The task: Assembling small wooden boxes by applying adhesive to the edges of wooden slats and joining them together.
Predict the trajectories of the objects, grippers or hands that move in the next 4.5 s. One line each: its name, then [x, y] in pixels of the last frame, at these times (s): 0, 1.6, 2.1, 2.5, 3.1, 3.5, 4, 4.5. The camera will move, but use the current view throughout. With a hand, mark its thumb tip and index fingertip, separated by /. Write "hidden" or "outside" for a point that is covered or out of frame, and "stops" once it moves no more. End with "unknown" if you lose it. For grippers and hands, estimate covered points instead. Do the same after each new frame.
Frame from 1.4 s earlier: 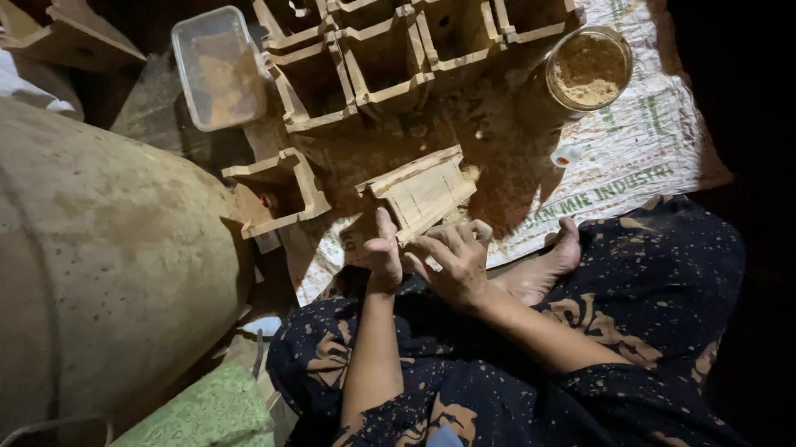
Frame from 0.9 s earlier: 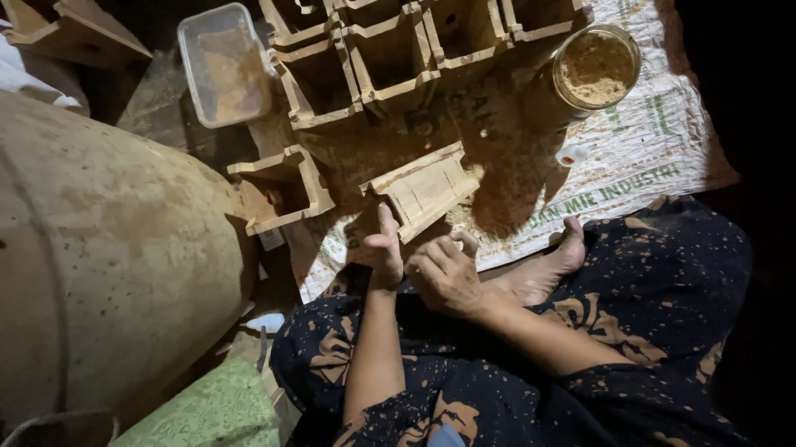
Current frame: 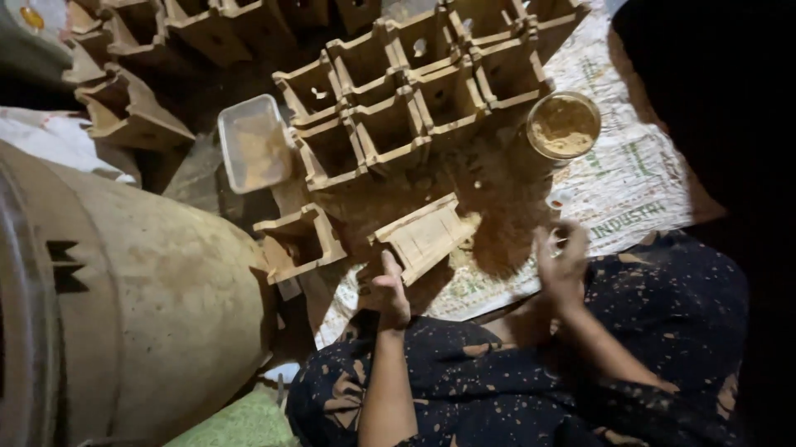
small white glue bottle: [555, 204] [479, 260] [458, 274] [432, 290] [424, 290] stops
right hand: [542, 230]/[557, 220] [470, 272]/[479, 253] [456, 281]/[457, 265] [441, 292]/[438, 284] [431, 288]/[425, 285] stops

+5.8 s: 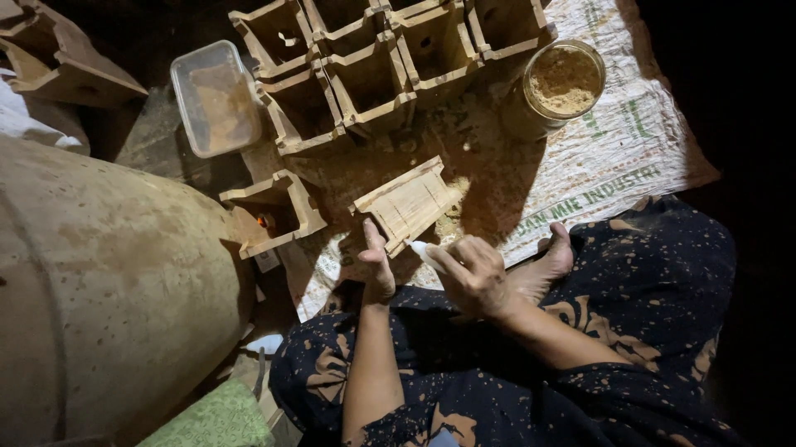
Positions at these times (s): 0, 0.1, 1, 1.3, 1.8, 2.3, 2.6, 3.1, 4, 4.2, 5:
small wooden box: [407, 206] [406, 206] [406, 205] [404, 205] [403, 207] [403, 208] [405, 206] [398, 216] [422, 207] [418, 206] [403, 190]
small white glue bottle: [427, 255] [431, 251] [452, 234] [459, 229] [467, 221] [475, 215] [485, 208] [526, 186] [482, 202] [489, 199] [535, 173]
left hand: [363, 252]/[368, 224] [366, 251]/[366, 224] [370, 253]/[367, 223] [367, 256]/[366, 224] [348, 255]/[365, 224] [347, 257]/[364, 222] [350, 256]/[363, 223] [387, 225]/[369, 224] [413, 222]/[398, 228] [409, 224]/[397, 227] [407, 221]/[390, 209]
right hand: [437, 255]/[432, 253] [439, 253]/[432, 252] [460, 236]/[454, 236] [466, 230]/[462, 231] [473, 221]/[470, 223] [475, 215]/[478, 217] [489, 209]/[488, 207] [528, 199]/[542, 181] [500, 217]/[497, 198] [511, 211]/[504, 198] [536, 194]/[545, 169]

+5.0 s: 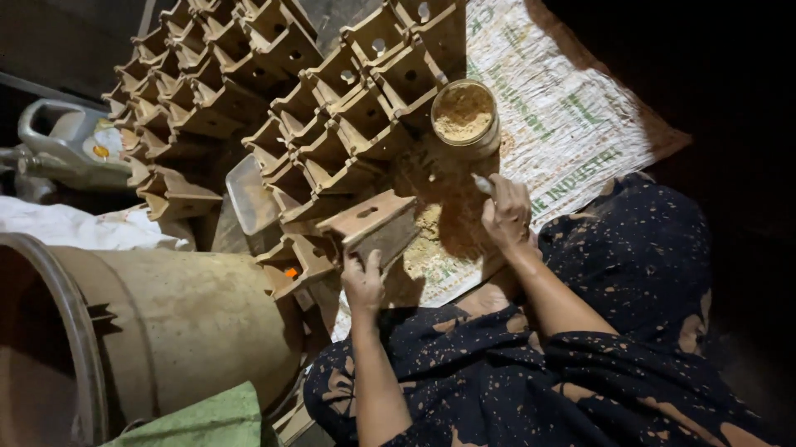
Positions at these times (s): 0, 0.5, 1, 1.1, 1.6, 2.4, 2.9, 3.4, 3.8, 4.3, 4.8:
small wooden box: [371, 228] [384, 240] [391, 247] [393, 250] [397, 254] [405, 248] [412, 249] [386, 237] [383, 248] [397, 245] [413, 241]
left hand: [378, 253]/[365, 246] [375, 255]/[375, 250] [403, 292]/[397, 288] [401, 296]/[396, 294] [419, 292]/[407, 288] [416, 295]/[410, 298] [419, 289]/[406, 279] [406, 268]/[408, 256] [416, 268]/[345, 241] [420, 268]/[350, 235] [431, 267]/[367, 227]
right hand: [490, 205]/[490, 182] [498, 193]/[494, 172] [507, 196]/[500, 165] [512, 197]/[508, 167] [423, 271]/[426, 249] [425, 258]/[423, 254] [465, 220]/[450, 217] [560, 185]/[567, 176] [482, 117]/[488, 123] [475, 130]/[482, 129] [441, 207]/[434, 209]

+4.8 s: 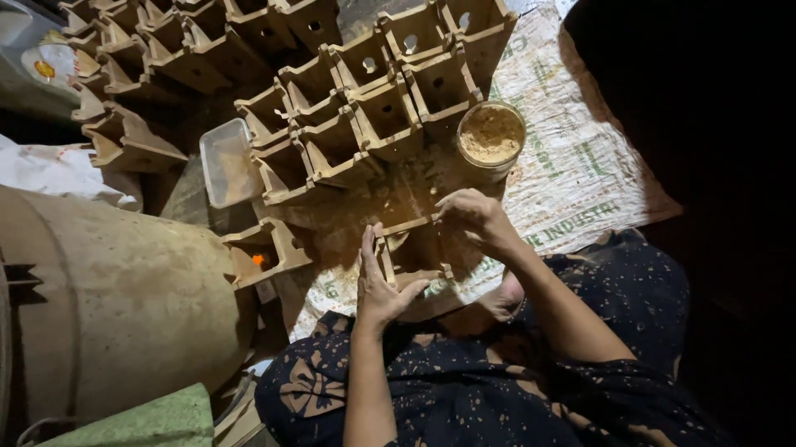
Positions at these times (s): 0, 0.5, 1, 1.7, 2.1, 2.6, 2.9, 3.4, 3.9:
left hand: [426, 283]/[367, 228] [426, 281]/[371, 226] [426, 280]/[370, 226] [430, 282]/[372, 227] [436, 281]/[377, 229] [439, 274]/[382, 227] [443, 276]/[386, 224] [441, 273]/[386, 222] [432, 276]/[382, 220]
right hand: [449, 223]/[442, 224] [438, 226]/[439, 217] [435, 228]/[433, 209] [453, 195]/[449, 186] [501, 124]/[503, 137] [458, 188]/[458, 185] [413, 228]/[414, 225] [409, 222]/[410, 215] [403, 219]/[405, 210]

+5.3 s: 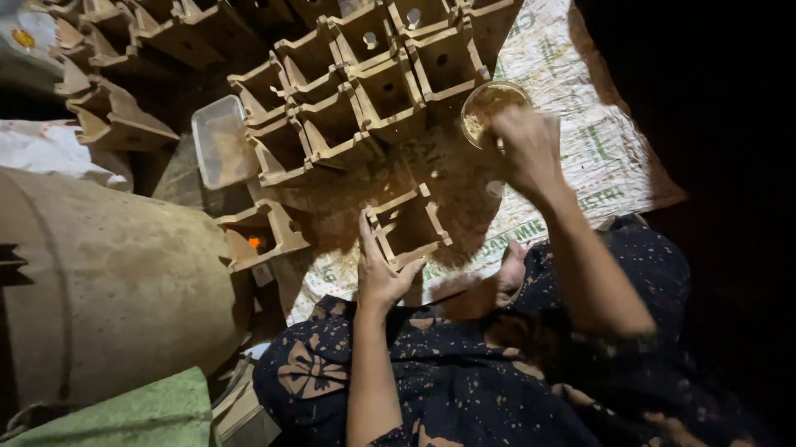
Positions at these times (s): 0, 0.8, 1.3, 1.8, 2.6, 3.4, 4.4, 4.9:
small wooden box: [408, 227] [409, 225] [412, 224] [408, 221] [419, 222] [419, 216] [409, 221] [412, 223]
left hand: [423, 267]/[364, 214] [423, 264]/[368, 216] [424, 262]/[367, 213] [424, 257]/[365, 204] [431, 257]/[373, 203] [422, 251]/[379, 204] [413, 265]/[368, 214] [427, 255]/[365, 207]
right hand: [479, 149]/[490, 143] [450, 238]/[451, 236] [456, 232]/[448, 224] [458, 222]/[445, 210] [488, 124]/[487, 132] [420, 245]/[415, 251] [415, 250]/[409, 257] [512, 122]/[500, 116]

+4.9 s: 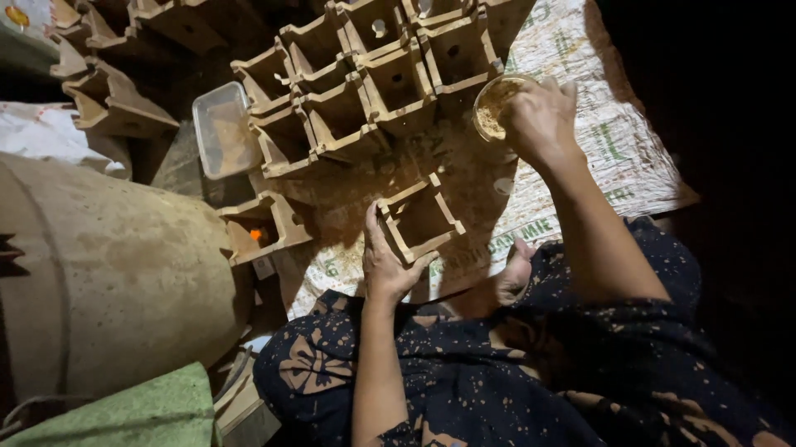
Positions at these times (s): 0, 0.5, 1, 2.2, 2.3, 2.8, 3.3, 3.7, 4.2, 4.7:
small white glue bottle: [502, 186] [502, 186] [502, 186] [511, 193] [507, 190] [503, 228] [488, 239] [486, 242] [480, 244] [479, 244]
right hand: [524, 118]/[512, 112] [502, 169]/[495, 155] [456, 229]/[462, 229] [507, 206]/[517, 183] [510, 199]/[511, 192] [500, 238]/[504, 218] [496, 243]/[498, 233] [492, 243]/[493, 237] [491, 245]/[485, 240] [499, 246]/[483, 243]

